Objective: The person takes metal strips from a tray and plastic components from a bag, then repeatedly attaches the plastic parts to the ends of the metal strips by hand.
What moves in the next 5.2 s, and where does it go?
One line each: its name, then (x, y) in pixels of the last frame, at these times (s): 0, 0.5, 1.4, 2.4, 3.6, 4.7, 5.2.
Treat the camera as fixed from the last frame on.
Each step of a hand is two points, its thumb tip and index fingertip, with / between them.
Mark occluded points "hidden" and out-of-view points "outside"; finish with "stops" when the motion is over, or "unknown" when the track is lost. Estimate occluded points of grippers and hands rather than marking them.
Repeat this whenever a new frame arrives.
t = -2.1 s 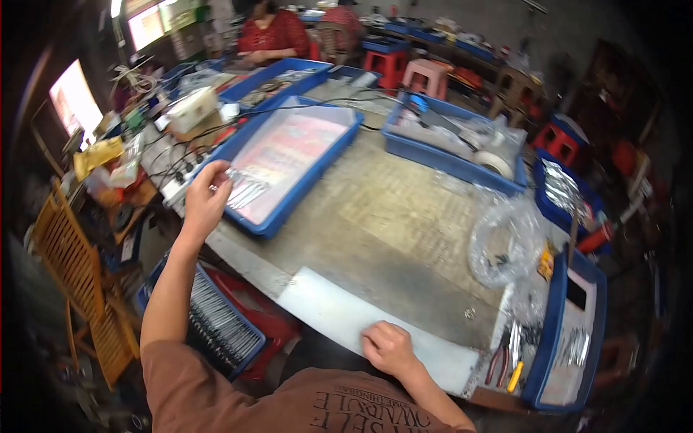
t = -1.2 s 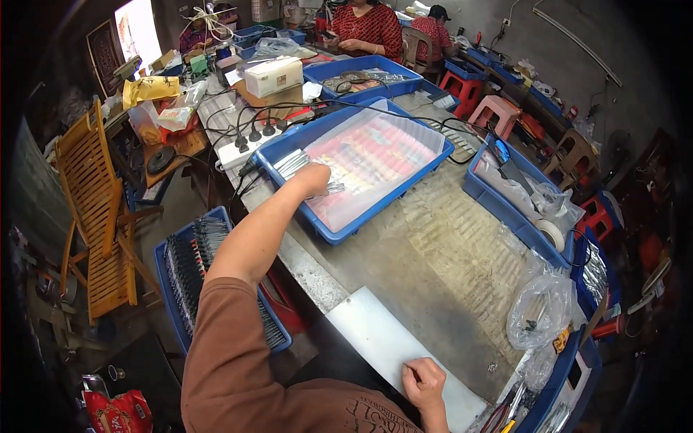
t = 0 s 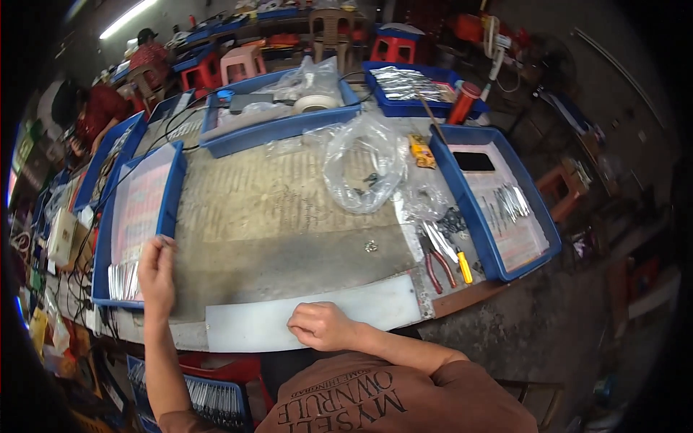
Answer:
clear plastic bag of dark parts: (365, 165) (365, 165) (366, 148) (357, 164) (352, 172) (360, 177) (359, 178)
left hand: (168, 247)/(170, 249) (288, 264)/(284, 256) (347, 175)/(342, 168) (331, 195)/(318, 180) (352, 225)/(355, 219) (352, 229)/(359, 215) (353, 227)/(359, 215)
right hand: (296, 326)/(296, 326) (404, 170)/(411, 158) (394, 161)/(402, 130) (396, 163)/(399, 139) (398, 170)/(391, 148) (385, 197)/(377, 191) (381, 193)/(377, 186)

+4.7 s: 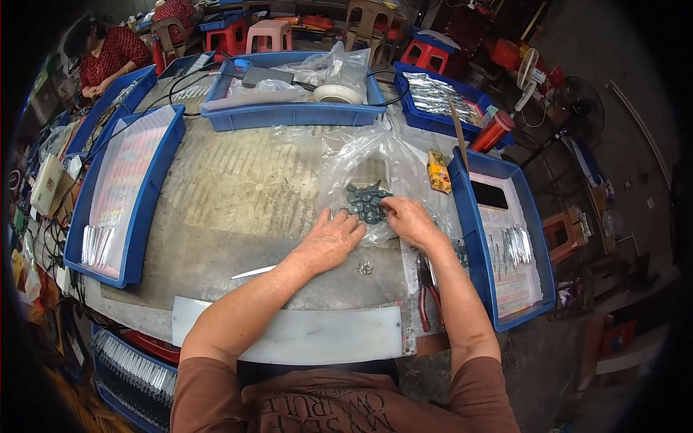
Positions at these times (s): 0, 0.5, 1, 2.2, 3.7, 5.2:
silver metal strip: (253, 272) (253, 272) (253, 272) (253, 272) (302, 291) (302, 313)
silver metal strip: hidden hidden hidden hidden (378, 307) (327, 314)
left hand: (349, 241)/(360, 227) (351, 239)/(360, 226) (354, 239)/(361, 226) (233, 298)/(237, 286) (308, 290)/(310, 275) (311, 299)/(316, 286)
right hand: (392, 214)/(385, 204) (388, 207)/(385, 198) (403, 196)/(401, 185) (499, 251)/(499, 254) (373, 298)/(375, 289) (326, 312)/(327, 309)

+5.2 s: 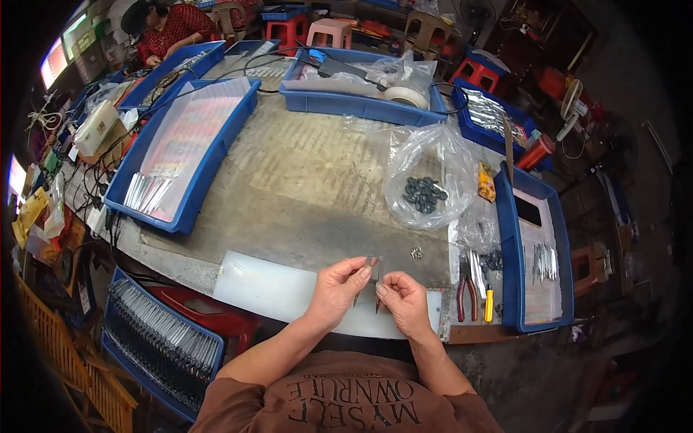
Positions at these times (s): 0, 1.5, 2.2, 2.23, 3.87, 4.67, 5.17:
silver metal strip: (363, 278) (371, 288) (371, 282) (372, 282) (381, 272) (382, 271) (385, 275)
silver metal strip: (378, 288) (374, 293) (376, 282) (377, 283) (382, 276) stops
left hand: (368, 270)/(374, 259) (374, 276)/(377, 271) (373, 282)/(373, 282) (374, 285)/(373, 284) (380, 278)/(377, 273) (381, 278)/(377, 269) (383, 283)/(379, 275)
right hand: (378, 285)/(379, 284) (374, 289)/(372, 290) (380, 294)/(382, 291) (382, 292)/(384, 289) (412, 200)/(412, 197) (424, 199)/(423, 194) (426, 248)/(426, 248)

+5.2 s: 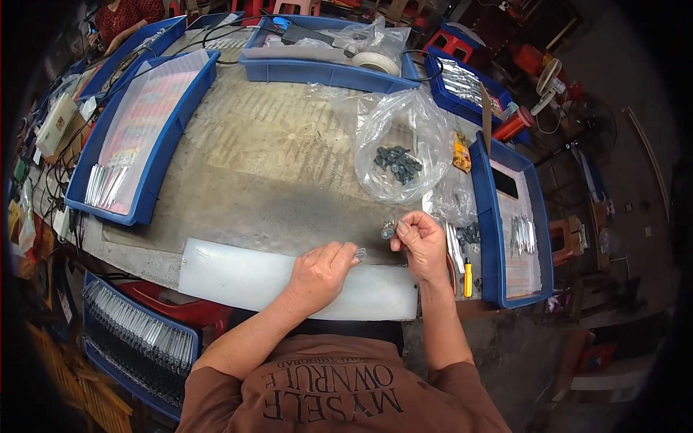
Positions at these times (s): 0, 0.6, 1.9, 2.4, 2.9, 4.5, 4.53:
dark gray plastic cap: (390, 229) (376, 259) (363, 280) (364, 281) (364, 275) stops
left hand: (356, 261)/(351, 253) (357, 272)/(351, 262) (353, 287)/(351, 274) (352, 287)/(353, 274) (354, 283)/(352, 269) stops
right hand: (400, 222)/(400, 223) (388, 249)/(389, 250) (369, 285)/(368, 272) (368, 287)/(367, 275) (373, 282)/(371, 268) (406, 233)/(408, 230) (406, 231)/(407, 229)

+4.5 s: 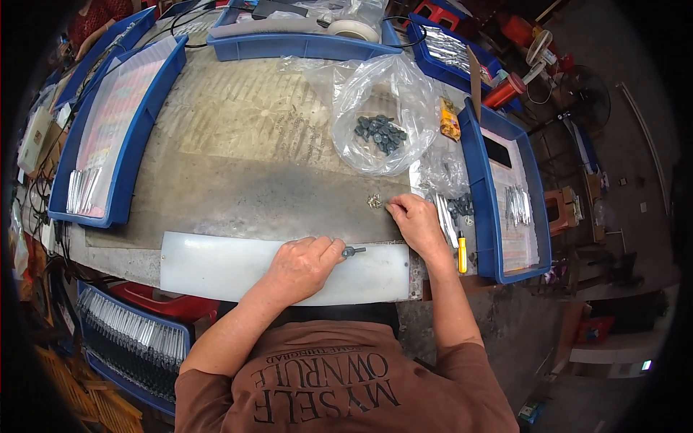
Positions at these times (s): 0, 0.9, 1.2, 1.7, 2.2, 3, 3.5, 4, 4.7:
right hand: (392, 205)/(394, 203) (393, 202)/(397, 204) (362, 246)/(366, 245) (359, 249)/(363, 246) (357, 247)/(367, 243) (384, 207)/(389, 206) (390, 208)/(391, 207) (392, 207)/(395, 208) (385, 219)/(391, 219)

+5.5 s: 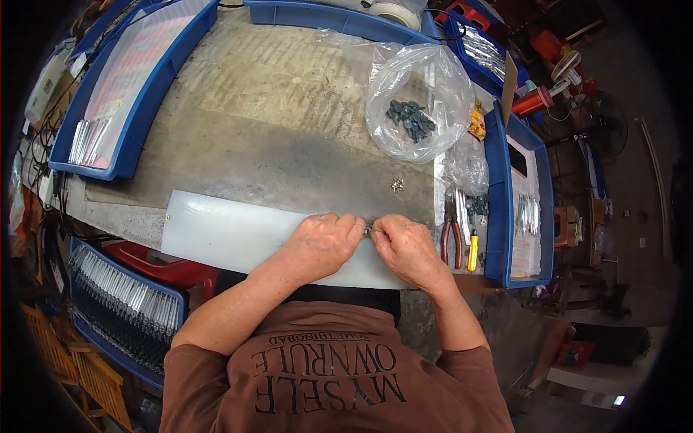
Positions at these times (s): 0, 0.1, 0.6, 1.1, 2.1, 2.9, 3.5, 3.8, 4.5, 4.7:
silver metal strip: hidden hidden hidden hidden hidden (245, 77) hidden hidden (229, 38) (229, 38)
silver metal strip: hidden hidden hidden hidden hidden (246, 79) hidden hidden (228, 41) (228, 41)
dark gray plastic cap: (368, 227) (368, 228) (368, 228) (360, 220) (360, 220) (254, 76) (255, 47) (256, 45) (249, 39) (249, 39)
left hand: (352, 238)/(353, 226) (348, 237)/(349, 232) (357, 236)/(354, 222) (354, 226)/(348, 218) (354, 226)/(348, 217) (244, 84)/(241, 79) (241, 51)/(246, 49) (244, 50)/(251, 40) (112, 112)/(112, 105) (115, 135)/(116, 129)
right hand: (377, 233)/(382, 231) (377, 232)/(383, 230) (375, 224)/(378, 219) (366, 215)/(370, 215) (363, 215)/(367, 215) (369, 227)/(373, 213) (373, 234)/(374, 221) (374, 234)/(375, 221) (381, 224)/(381, 211) (382, 222)/(382, 211)

